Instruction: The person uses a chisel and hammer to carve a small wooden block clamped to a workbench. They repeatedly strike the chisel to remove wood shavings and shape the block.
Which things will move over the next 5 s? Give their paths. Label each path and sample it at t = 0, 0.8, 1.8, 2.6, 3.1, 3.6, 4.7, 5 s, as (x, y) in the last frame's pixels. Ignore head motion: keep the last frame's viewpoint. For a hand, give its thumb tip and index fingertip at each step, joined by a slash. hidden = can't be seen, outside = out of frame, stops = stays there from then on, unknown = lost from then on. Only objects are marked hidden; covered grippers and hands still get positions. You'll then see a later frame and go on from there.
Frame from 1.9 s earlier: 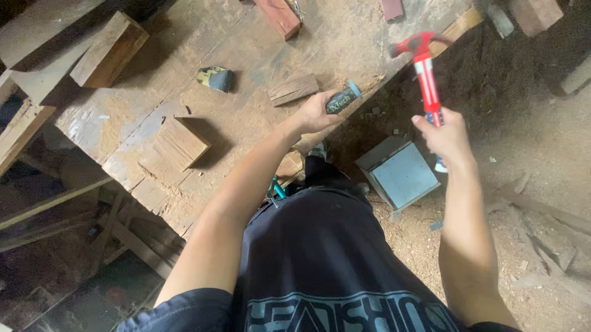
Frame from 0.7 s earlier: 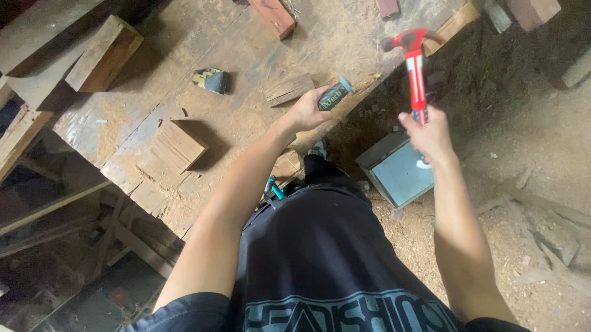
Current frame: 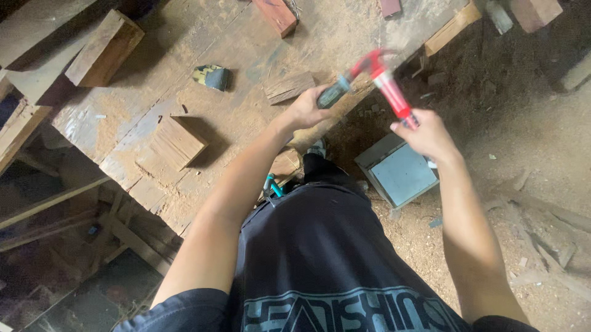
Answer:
red claw hammer: (392, 93) (401, 84) (390, 96) (394, 91) (399, 86) (398, 85) (406, 83) (402, 80)
wood chisel with black and teal handle: (325, 100) (327, 100) (318, 97) (323, 97) (324, 82) (328, 89) (322, 103) (321, 107)
left hand: (329, 117)/(336, 93) (331, 111)/(342, 89) (324, 109)/(330, 88) (328, 108)/(335, 92) (330, 94)/(340, 74) (334, 100)/(341, 84) (330, 115)/(341, 92) (326, 119)/(335, 96)
right hand: (396, 122)/(408, 126) (391, 119)/(401, 124) (385, 127)/(394, 131) (386, 124)/(396, 129) (387, 121)/(396, 127) (385, 119)/(394, 125) (395, 121)/(406, 126) (389, 120)/(403, 129)

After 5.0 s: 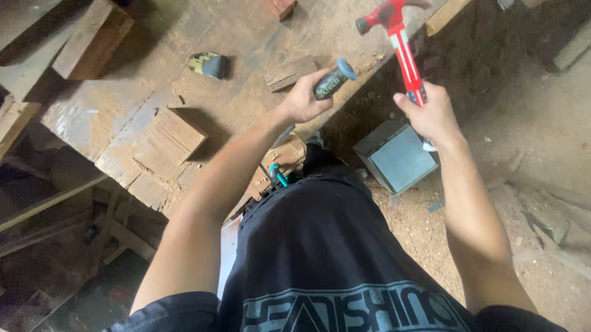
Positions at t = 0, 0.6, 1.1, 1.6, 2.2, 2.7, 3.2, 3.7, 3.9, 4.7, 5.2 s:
red claw hammer: (405, 59) (396, 75) (419, 65) (418, 73) (423, 72) (424, 80) (432, 78) (433, 74) (420, 80) (402, 84) (408, 85)
wood chisel with black and teal handle: (322, 91) (327, 91) (333, 89) (336, 91) (333, 88) (332, 89) (330, 91) (332, 92) (332, 94) (321, 92) (323, 93)
left hand: (328, 104)/(337, 79) (332, 101)/(342, 76) (337, 101)/(346, 83) (340, 103)/(350, 81) (338, 99)/(347, 77) (337, 99)/(346, 78) (336, 102)/(344, 81) (337, 103)/(346, 83) (337, 103)/(348, 83) (328, 102)/(337, 82) (327, 103)/(336, 84)
right hand: (393, 102)/(408, 109) (398, 110)/(408, 111) (410, 104)/(423, 112) (412, 109)/(426, 116) (418, 110)/(433, 117) (418, 117)/(428, 121) (417, 120)/(430, 128) (417, 114)/(427, 120) (417, 113)/(428, 118) (404, 119)/(415, 122) (402, 117)/(414, 124)

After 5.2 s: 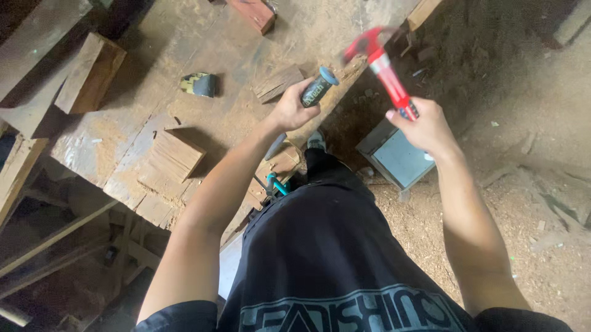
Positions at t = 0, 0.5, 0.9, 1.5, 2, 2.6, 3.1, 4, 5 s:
red claw hammer: (390, 80) (396, 74) (386, 80) (384, 71) (395, 73) (398, 79) (378, 82) (300, 101) (250, 131)
wood chisel with black and teal handle: (308, 98) (308, 93) (306, 94) (303, 99) (316, 99) (307, 101) (306, 104) (183, 147) (181, 226)
left hand: (313, 107)/(320, 87) (314, 105)/(322, 83) (311, 104)/(317, 85) (309, 111)/(317, 90) (319, 110)/(325, 95) (314, 108)/(322, 89) (314, 113)/(321, 93) (174, 129)/(162, 128) (149, 235)/(156, 234)
right hand: (388, 113)/(402, 119) (390, 110)/(402, 116) (387, 112)/(398, 115) (383, 108)/(396, 112) (389, 111)/(404, 118) (393, 115)/(405, 122) (383, 115)/(391, 116) (312, 128)/(327, 129) (269, 151)/(280, 148)

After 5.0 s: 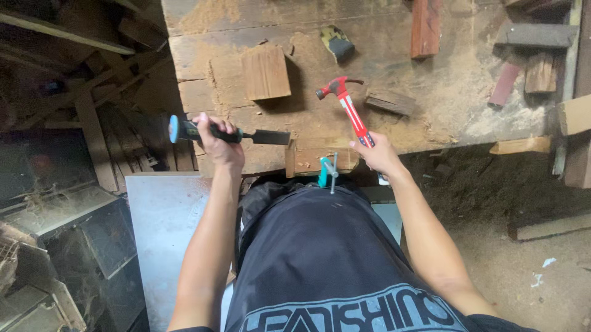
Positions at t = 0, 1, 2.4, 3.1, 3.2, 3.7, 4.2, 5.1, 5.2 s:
red claw hammer: (354, 117) (342, 95) (327, 95) (325, 96) (327, 96) (330, 96) (323, 89) (124, 123) (147, 127)
wood chisel with black and teal handle: (231, 135) (233, 147) (239, 147) (240, 145) (241, 145) (241, 149) (243, 144) stops
left hand: (201, 116)/(204, 121) (203, 136)/(212, 141) (209, 138)/(217, 141) (210, 136)/(217, 139) (210, 136)/(217, 138) (210, 138)/(217, 142) (212, 134)/(218, 135) (217, 131)/(226, 137) (218, 132)/(224, 137)
right hand: (351, 144)/(362, 150) (356, 120)/(369, 119) (343, 121)/(356, 118) (342, 122)/(353, 119) (343, 122)/(355, 119) (345, 121)/(356, 119) (341, 114)/(355, 109) (152, 100)/(151, 92) (156, 102)/(152, 95)

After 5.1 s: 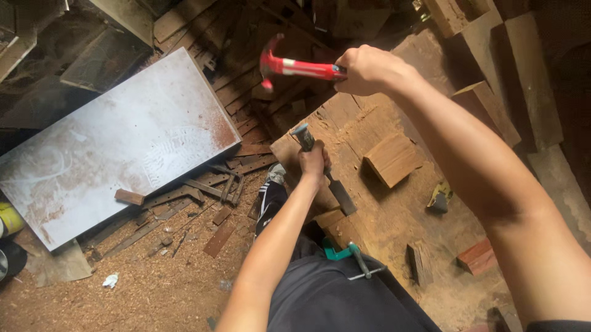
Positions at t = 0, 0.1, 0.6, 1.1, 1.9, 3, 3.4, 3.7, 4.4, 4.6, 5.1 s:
red claw hammer: (307, 69) (313, 90) (324, 94) (326, 82) (329, 84) (317, 76) (318, 86) (319, 87) (323, 90) (321, 88) (328, 95)
right hand: (347, 89)/(348, 82) (345, 92)/(345, 83) (360, 94)/(353, 83) (366, 85)/(365, 79) (369, 87)/(364, 78) (355, 88)/(355, 77) (349, 85)/(346, 70) (355, 94)/(356, 81) (359, 98)/(360, 85) (356, 89)/(359, 77) (360, 100)/(358, 87)

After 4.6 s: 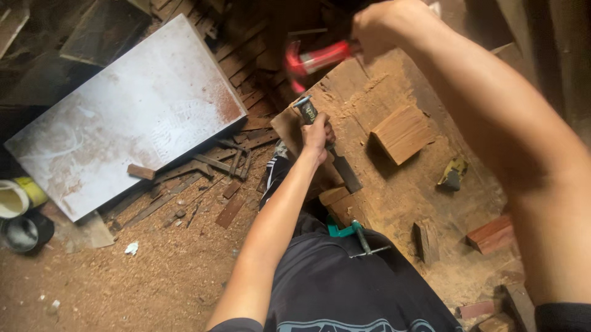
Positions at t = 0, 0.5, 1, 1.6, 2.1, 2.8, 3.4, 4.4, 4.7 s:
red claw hammer: (322, 57) (330, 65) (325, 59) (324, 59) (324, 56) (329, 31) (325, 51) (390, 110) (421, 159)
right hand: (361, 57)/(366, 43) (366, 70)/(365, 54) (362, 66)/(360, 47) (366, 73)/(367, 55) (365, 63)/(364, 49) (363, 55)/(367, 38) (367, 72)/(369, 56) (393, 142)/(399, 148) (417, 194)/(414, 200)

